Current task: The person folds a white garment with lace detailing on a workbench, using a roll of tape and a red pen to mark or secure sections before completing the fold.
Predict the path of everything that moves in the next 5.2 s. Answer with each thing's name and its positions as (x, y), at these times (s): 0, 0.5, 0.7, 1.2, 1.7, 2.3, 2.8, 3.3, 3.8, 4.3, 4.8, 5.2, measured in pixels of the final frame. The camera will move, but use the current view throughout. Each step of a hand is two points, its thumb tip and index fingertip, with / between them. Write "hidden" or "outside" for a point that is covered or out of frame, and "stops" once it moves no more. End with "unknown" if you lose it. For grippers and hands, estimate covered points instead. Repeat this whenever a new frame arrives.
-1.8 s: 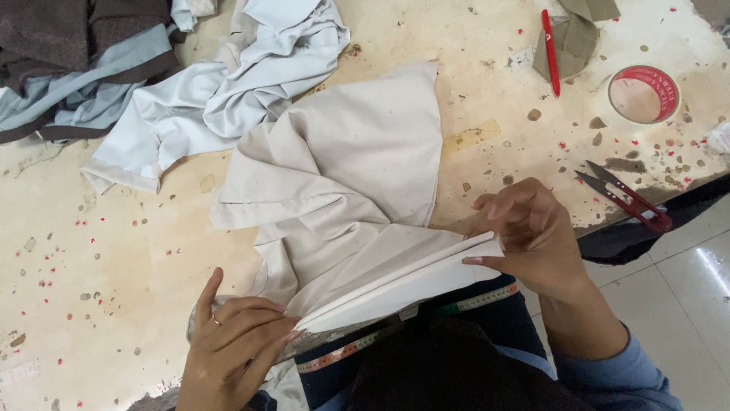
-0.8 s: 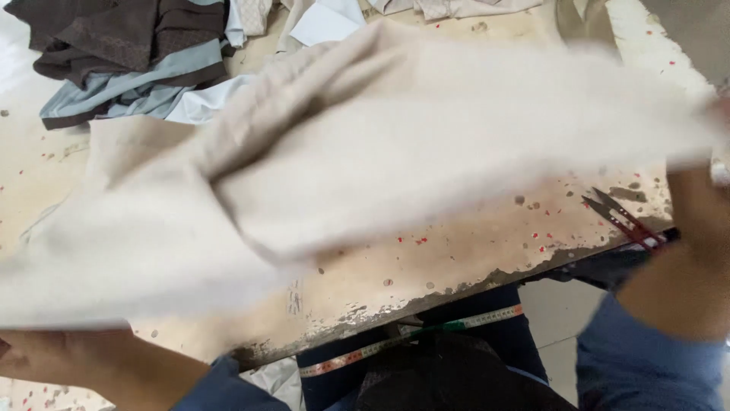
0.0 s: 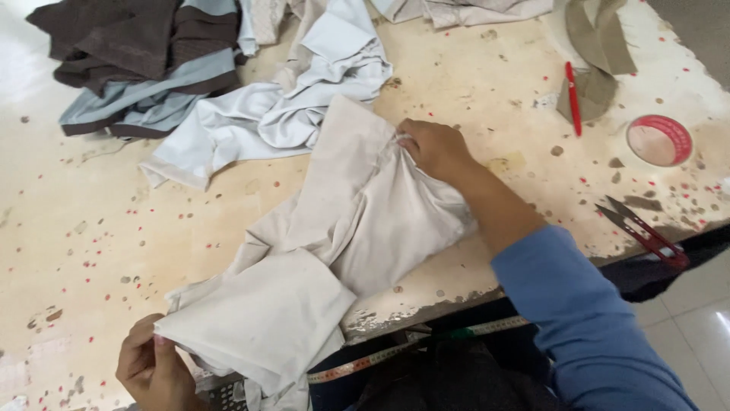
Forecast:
plain cream shirt: (325, 245) (271, 395) hidden hidden hidden hidden hidden hidden hidden hidden hidden hidden
cream shirt with lace trim and white lining: (285, 108) (285, 108) (285, 108) (296, 157) (333, 228) (327, 98) (336, 107) (393, 145) (360, 10) (381, 123) (381, 139) (380, 142)
left hand: (161, 334)/(160, 329) (94, 371)/(89, 367) unknown
right hand: (402, 141)/(400, 134) (381, 306)/(372, 316) (330, 181)/(323, 177) (327, 298)/(304, 303) (385, 204)/(366, 199) (465, 97)/(444, 81) (473, 114)/(444, 105) (511, 69)/(490, 79) (588, 115)/(547, 87) (545, 209)/(517, 191) (540, 190)/(538, 190) (526, 179)/(528, 193)

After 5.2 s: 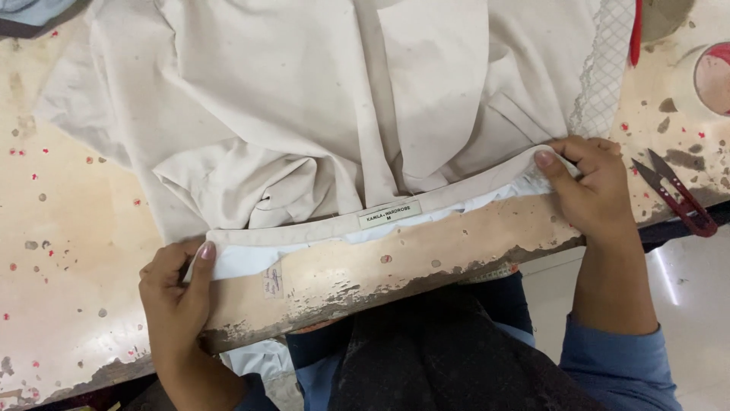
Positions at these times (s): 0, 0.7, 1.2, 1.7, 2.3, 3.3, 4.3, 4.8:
cream shirt with lace trim and white lining: (348, 108) (353, 141) (351, 134) (392, 140) (345, 168) (332, 163) (304, 181) (303, 92)
left hand: (206, 249)/(211, 247) (252, 313)/(233, 322) (262, 262)/(279, 231) (63, 12)/(71, 6) (206, 220)/(193, 220) (141, 242)/(107, 237) (1, 318)/outside outside
right hand: (538, 151)/(535, 166) (513, 249)/(521, 228) (533, 230)/(531, 209) (618, 186)/(635, 171) (490, 292)/(476, 258) (546, 185)/(562, 157) (493, 230)/(469, 212) outside

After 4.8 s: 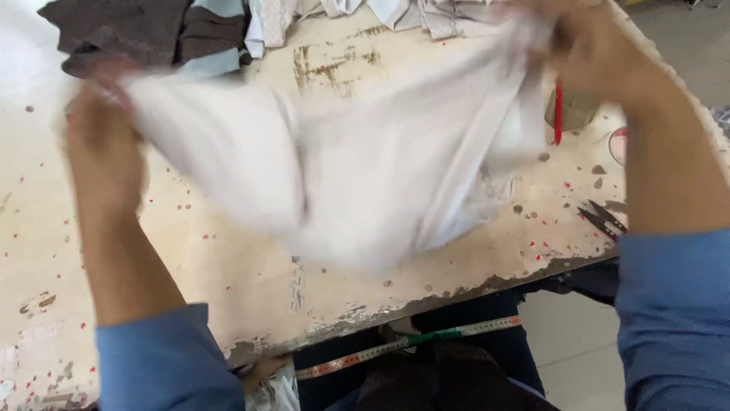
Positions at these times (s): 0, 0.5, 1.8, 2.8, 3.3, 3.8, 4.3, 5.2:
cream shirt with lace trim and white lining: (354, 166) (137, 100) (372, 209) (364, 219) (368, 215) (375, 234) (392, 225) (377, 231)
left hand: (104, 97)/(114, 83) (51, 222)/(48, 184) (244, 259)/(232, 262) (304, 298)/(284, 252) (217, 172)/(203, 179) (282, 299)/(304, 284) (273, 314)/(293, 302) (212, 167)/(201, 163)
right hand: (552, 45)/(556, 29) (656, 57)/(618, 62) (464, 172)/(451, 154) (464, 231)/(460, 184) (467, 233)/(463, 192) (433, 181)/(398, 153) (497, 166)/(485, 150) (443, 119)/(440, 98)

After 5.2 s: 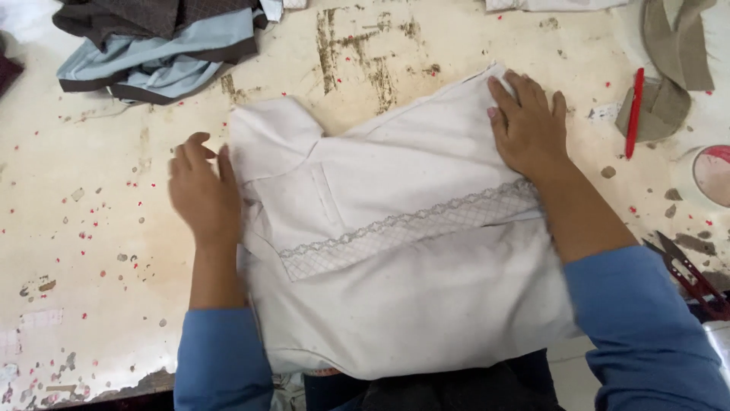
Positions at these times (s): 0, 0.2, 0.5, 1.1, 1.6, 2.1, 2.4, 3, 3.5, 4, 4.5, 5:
cream shirt with lace trim and white lining: (405, 234) (401, 231) (403, 229) (400, 223) (402, 227) (410, 230) (410, 234) (414, 253) (421, 244) (415, 233) (410, 237) (409, 238)
red thread snips: (691, 280) (691, 280) (691, 280) (691, 280) (691, 280) (691, 280) (691, 280) (691, 280) (691, 280) (691, 280) (718, 261) (665, 174)
left hand: (224, 149)/(213, 144) (290, 213)/(286, 182) (260, 233)/(250, 208) (335, 314)/(304, 270) (337, 308)/(299, 266) (347, 306)/(303, 268) (348, 304)/(308, 273) (319, 279)/(311, 273) (315, 279)/(305, 263) (309, 282)/(304, 253) stops
right hand: (495, 108)/(493, 81) (478, 122)/(477, 88) (462, 136)/(463, 100) (307, 226)/(298, 232) (333, 251)/(309, 237) (339, 250)/(312, 239) (449, 246)/(421, 228) (585, 260)/(565, 256) (584, 236)/(616, 227) (576, 174)/(585, 173) (695, 263)/(728, 248) (622, 191)/(617, 184)

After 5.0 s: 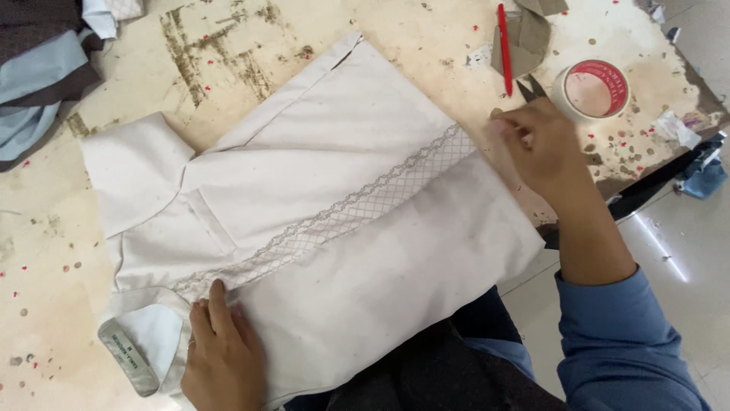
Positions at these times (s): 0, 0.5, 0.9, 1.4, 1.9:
cream shirt with lace trim and white lining: (325, 228) (324, 229) (332, 241) (333, 242) (323, 247)
red thread snips: (534, 97) (544, 108) stops
left hand: (227, 310)/(215, 282) (229, 312)/(212, 284) (241, 326)/(228, 299) (259, 339)/(234, 308) (253, 343)/(233, 312)
right hand: (500, 124)/(497, 118) (468, 146)/(472, 135) (501, 163)/(511, 156) (513, 176)/(512, 165) (353, 311)/(310, 283)

